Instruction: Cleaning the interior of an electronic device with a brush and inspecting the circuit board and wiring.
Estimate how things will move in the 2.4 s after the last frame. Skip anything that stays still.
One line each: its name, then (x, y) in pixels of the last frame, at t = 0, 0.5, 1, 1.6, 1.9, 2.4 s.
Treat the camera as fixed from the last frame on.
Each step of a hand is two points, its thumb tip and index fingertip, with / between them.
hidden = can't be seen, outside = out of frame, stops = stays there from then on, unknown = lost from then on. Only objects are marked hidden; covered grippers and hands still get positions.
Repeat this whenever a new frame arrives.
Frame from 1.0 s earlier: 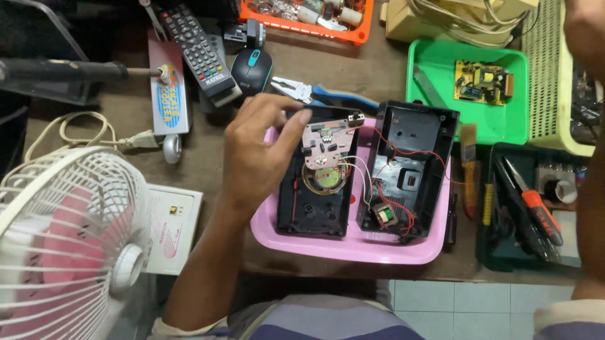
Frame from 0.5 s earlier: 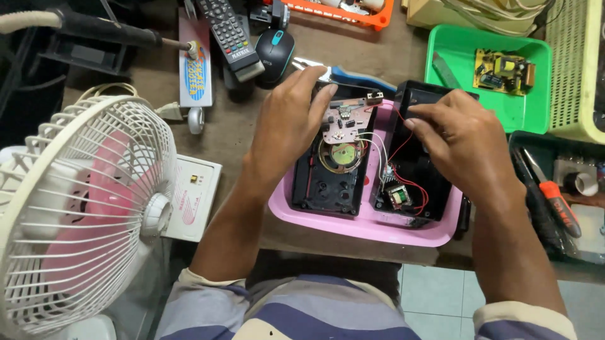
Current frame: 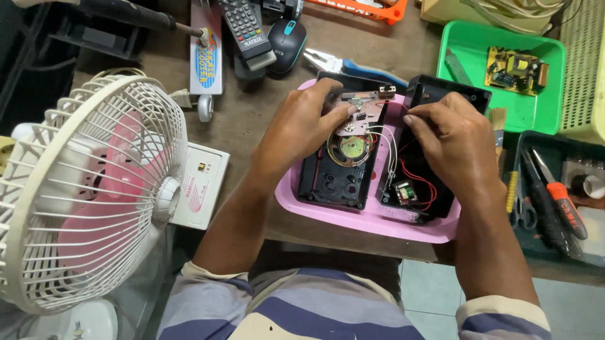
brown circuit board with attached wires: (359, 110) (366, 113) (390, 113) (396, 122) stops
left hand: (351, 107)/(341, 92) (359, 110)/(355, 78) (380, 119)/(385, 96) (378, 114)/(385, 105) (379, 113)/(388, 104) (377, 113)/(384, 109)
right hand: (409, 117)/(412, 113) (420, 124)/(423, 125) (435, 122)/(434, 105) (445, 112)/(442, 101) (444, 113)/(437, 104) (439, 117)/(439, 102)

